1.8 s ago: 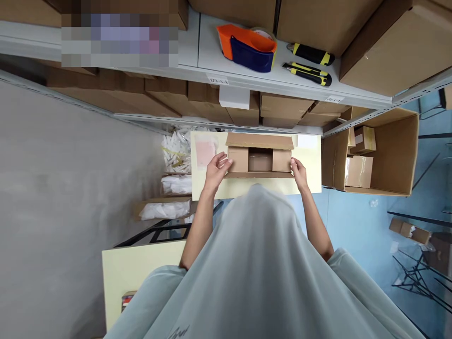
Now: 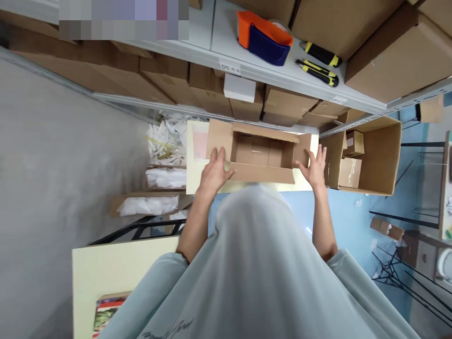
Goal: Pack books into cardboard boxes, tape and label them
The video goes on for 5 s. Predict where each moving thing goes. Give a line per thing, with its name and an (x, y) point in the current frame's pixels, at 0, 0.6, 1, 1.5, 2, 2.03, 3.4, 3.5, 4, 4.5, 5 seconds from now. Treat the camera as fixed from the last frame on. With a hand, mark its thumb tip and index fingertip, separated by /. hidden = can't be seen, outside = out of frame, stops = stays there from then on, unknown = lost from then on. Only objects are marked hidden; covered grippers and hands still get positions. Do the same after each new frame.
small brown cardboard box: (261, 153) (276, 150) (276, 150) (276, 150) (276, 150) (276, 150) (261, 147) stops
pink book in plastic wrap: (200, 145) (200, 145) (205, 138) (191, 139) (256, 138) (259, 140) (272, 151) (272, 151) (272, 151) (272, 151) hidden
left hand: (235, 169)/(225, 148) (208, 151)/(206, 146) (214, 150)/(208, 143) (188, 144)/(190, 141) (245, 146)/(243, 140) (250, 148)/(248, 142) (239, 154)/(243, 139) (237, 156)/(239, 141) (252, 166)/(249, 150) (260, 153)/(239, 126) (247, 148)/(243, 140)
right hand: (297, 161)/(306, 150) (262, 169)/(270, 158) (257, 176)/(265, 167) (264, 171)/(266, 163) (273, 158)/(268, 145) (275, 156)/(270, 144) (290, 154)/(289, 143) (292, 155)/(291, 145) (294, 134)/(292, 125) (292, 134)/(289, 136) (287, 156)/(283, 150)

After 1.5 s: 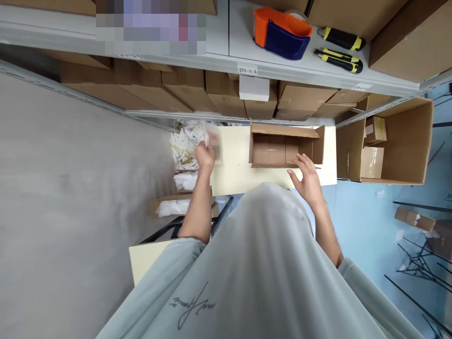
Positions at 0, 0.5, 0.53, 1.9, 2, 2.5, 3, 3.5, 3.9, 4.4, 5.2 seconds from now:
small brown cardboard box: (286, 147) (286, 147) (286, 147) (276, 144) (278, 143) (279, 141) (278, 143) (275, 144) (276, 153) (279, 152) (280, 149)
pink book in plastic wrap: (212, 143) (279, 138) (283, 140) (295, 149) (295, 149) (295, 149) (295, 149) hidden hidden hidden hidden
left hand: (210, 148)/(211, 145) (270, 147)/(265, 141) (275, 148)/(270, 142) (260, 154)/(262, 139) (258, 156)/(258, 141) (272, 164)/(269, 149) (279, 151)/(257, 126) (265, 147)/(261, 140) (264, 155)/(260, 149) (267, 140)/(265, 134) (270, 100)/(273, 89)
right hand: (288, 170)/(288, 161) (299, 156)/(290, 143) (301, 154)/(292, 142) (310, 149)/(307, 137) (312, 150)/(309, 140) (312, 128)/(309, 119) (311, 129)/(307, 130) (306, 151)/(300, 146) (305, 160)/(299, 153) (300, 139)/(297, 134) (290, 58)/(291, 44)

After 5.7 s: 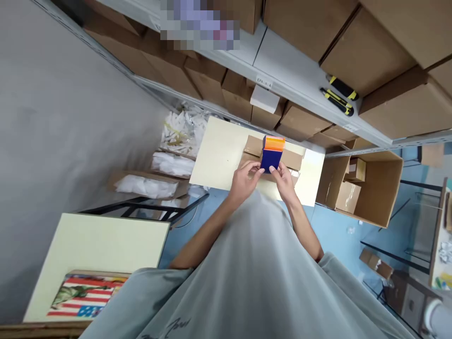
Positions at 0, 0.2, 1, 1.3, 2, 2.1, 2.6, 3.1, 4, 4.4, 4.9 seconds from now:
orange and blue tape dispenser: (271, 153) (270, 159) (263, 176) (264, 175) (278, 165) (275, 162) (267, 157) (265, 158) (265, 163) (318, 176) (311, 177)
left hand: (263, 168)/(263, 166) (262, 173)/(261, 172) (258, 161)/(255, 162) (257, 161)/(255, 162) (245, 151)/(241, 155) (245, 151)/(241, 154) (239, 149)/(235, 152) (245, 151)/(240, 150) (244, 155)/(241, 154) (239, 155)/(237, 152) (240, 156)/(241, 152)
right hand: (269, 164)/(264, 158) (266, 169)/(262, 164) (263, 187)/(265, 184) (264, 186)/(266, 183) (279, 172)/(286, 173) (277, 169)/(285, 169) (267, 163)/(274, 165) (264, 162)/(274, 165) (263, 167)/(270, 166) (321, 179)/(321, 183) (310, 182)/(315, 184)

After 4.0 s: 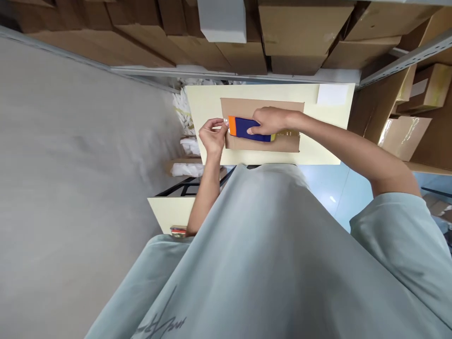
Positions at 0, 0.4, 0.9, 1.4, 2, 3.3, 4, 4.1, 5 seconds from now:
small brown cardboard box: (263, 125) (263, 125) (263, 125) (263, 125) (263, 125) (248, 124) (253, 124) (258, 124) (263, 129)
orange and blue tape dispenser: (251, 129) (331, 129) (326, 130) (333, 127) (296, 85) outside stops
left hand: (229, 123)/(224, 123) (227, 124)/(221, 121) (226, 125)/(223, 120) (228, 123)/(223, 121) (227, 96)/(227, 85) (225, 123)/(209, 116) (178, 76)/(172, 57) (144, 27)/outside outside
right hand: (247, 135)/(259, 130) (333, 134)/(339, 138) (322, 139)/(332, 139) (303, 128)/(306, 132) (294, 93)/(300, 95) (259, 132)/(287, 117) (270, 124)/(294, 116) (270, 123)/(295, 116) (271, 120)/(295, 110)

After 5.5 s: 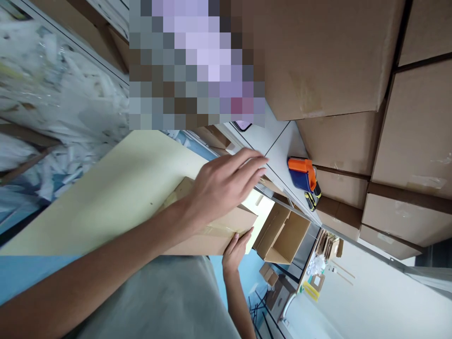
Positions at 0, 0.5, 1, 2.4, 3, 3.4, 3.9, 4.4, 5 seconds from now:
small brown cardboard box: (208, 226) (207, 224) (203, 229) (203, 229) (203, 229) (203, 229) (216, 230) (235, 218) (218, 224)
left hand: (257, 168)/(270, 157) (176, 147)/(200, 140) (188, 46)/outside (185, 79)/outside (194, 79)/outside (135, 152)/(97, 83) (179, 238)/(179, 223) (181, 239)/(180, 227) (156, 245)/(160, 236)
right hand: (239, 234)/(251, 226) (243, 233)/(259, 222) (214, 125)/(263, 76) (200, 104)/(228, 59) (210, 98)/(251, 60) (252, 202)/(272, 177) (239, 246)/(239, 240) (243, 247)/(249, 240) (226, 254)/(225, 250)

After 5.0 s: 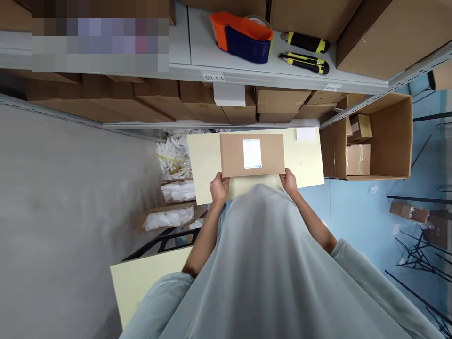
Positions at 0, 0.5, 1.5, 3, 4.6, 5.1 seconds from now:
orange and blue tape dispenser: (242, 38) (242, 38) (268, 123) (314, 175) (289, 171) (310, 169)
left hand: (227, 179)/(227, 174) (213, 171)/(216, 159) (262, 149)/(262, 144) (280, 185)/(280, 188) (268, 160)/(251, 158) unknown
right hand: (281, 174)/(279, 173) (292, 166)/(293, 158) (269, 135)/(268, 129) (318, 181)/(324, 179) (292, 178)/(292, 174) (312, 175)/(312, 171)

